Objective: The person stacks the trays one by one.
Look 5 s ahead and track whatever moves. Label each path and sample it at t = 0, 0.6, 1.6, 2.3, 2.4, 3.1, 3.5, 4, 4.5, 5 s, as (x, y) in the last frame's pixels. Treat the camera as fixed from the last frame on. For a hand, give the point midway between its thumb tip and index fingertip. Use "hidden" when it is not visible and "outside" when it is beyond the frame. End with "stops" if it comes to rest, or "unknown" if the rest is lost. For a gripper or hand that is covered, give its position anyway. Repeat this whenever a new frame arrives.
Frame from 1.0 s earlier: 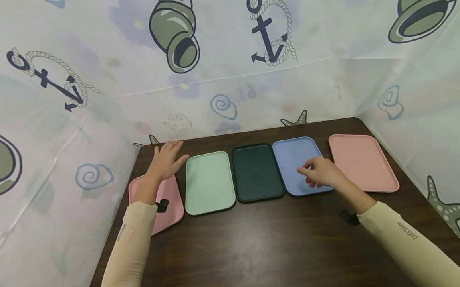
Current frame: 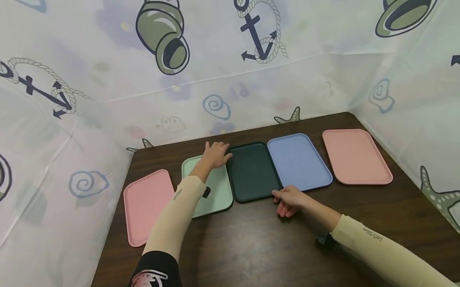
dark green tray: (254, 171) (254, 171) (248, 160) (249, 157) (249, 156) (250, 152) stops
light green tray: (213, 189) (213, 189) (213, 189) (213, 189) (213, 189) (213, 189) (213, 189) (213, 189) (207, 180) (209, 186)
right hand: (267, 197) (266, 197) (259, 184) (259, 183) (258, 183) (258, 184) (251, 188) (227, 195) (224, 196) (230, 196)

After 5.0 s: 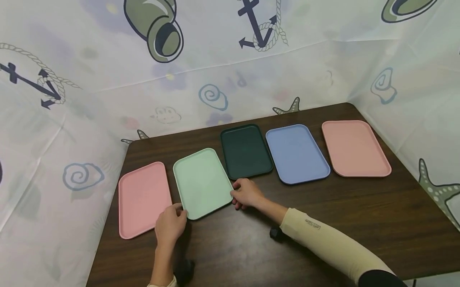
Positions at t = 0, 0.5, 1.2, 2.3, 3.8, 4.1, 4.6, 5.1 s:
light green tray: (203, 183) (201, 190) (225, 167) (245, 151) (248, 145) stops
left hand: (178, 207) (178, 218) (200, 192) (219, 170) (221, 165) (221, 165) (222, 167) (227, 179)
right hand: (226, 190) (229, 197) (250, 181) (266, 165) (266, 159) (266, 159) (267, 159) (284, 161)

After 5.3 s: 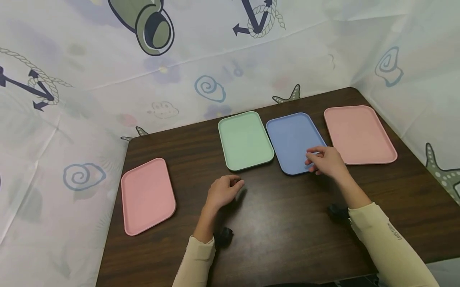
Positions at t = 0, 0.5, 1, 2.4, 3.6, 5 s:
blue tray: (298, 142) (298, 142) (299, 144) (303, 153) (257, 162) (247, 148)
left hand: (237, 179) (261, 175) (275, 167) (275, 174) (233, 188) (221, 169)
right hand: (300, 152) (325, 154) (323, 156) (330, 168) (282, 175) (267, 161)

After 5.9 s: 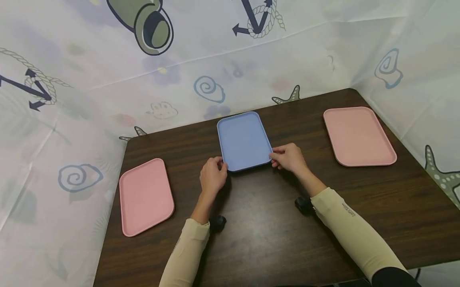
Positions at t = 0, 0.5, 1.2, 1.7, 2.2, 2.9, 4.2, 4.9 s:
left hand: (219, 162) (220, 161) (220, 162) (222, 168) (238, 178) (291, 167) (333, 160) (324, 160)
right hand: (264, 153) (264, 151) (264, 152) (270, 158) (300, 163) (375, 158) (385, 157) (379, 168)

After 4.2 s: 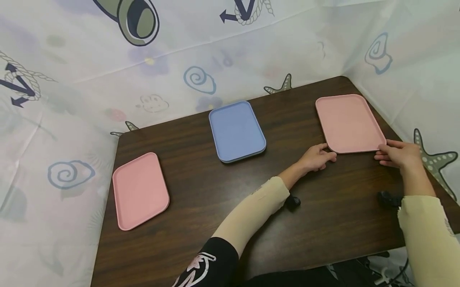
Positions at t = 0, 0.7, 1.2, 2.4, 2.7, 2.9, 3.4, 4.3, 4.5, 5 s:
pink tray: (350, 124) (348, 132) (343, 140) (272, 158) (254, 165) (250, 167) (247, 160) (242, 150) (240, 147) (238, 143)
left hand: (325, 148) (316, 149) (311, 155) (250, 190) (233, 199) (227, 198) (222, 189) (216, 174) (214, 172) (212, 165)
right hand: (375, 144) (370, 155) (365, 164) (304, 174) (286, 181) (278, 183) (272, 179) (266, 167) (264, 164) (261, 158)

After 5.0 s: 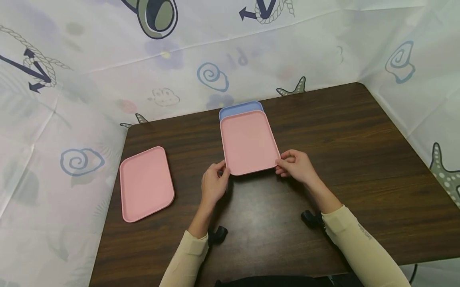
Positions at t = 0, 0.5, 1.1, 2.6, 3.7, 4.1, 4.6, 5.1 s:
pink tray: (249, 143) (248, 137) (247, 132) (246, 129) stops
left hand: (221, 164) (220, 158) (219, 152) (220, 149) (222, 167) (201, 186) (140, 204) (116, 212)
right hand: (271, 160) (269, 154) (267, 149) (266, 143) (267, 145) (252, 156) (211, 185) (181, 192)

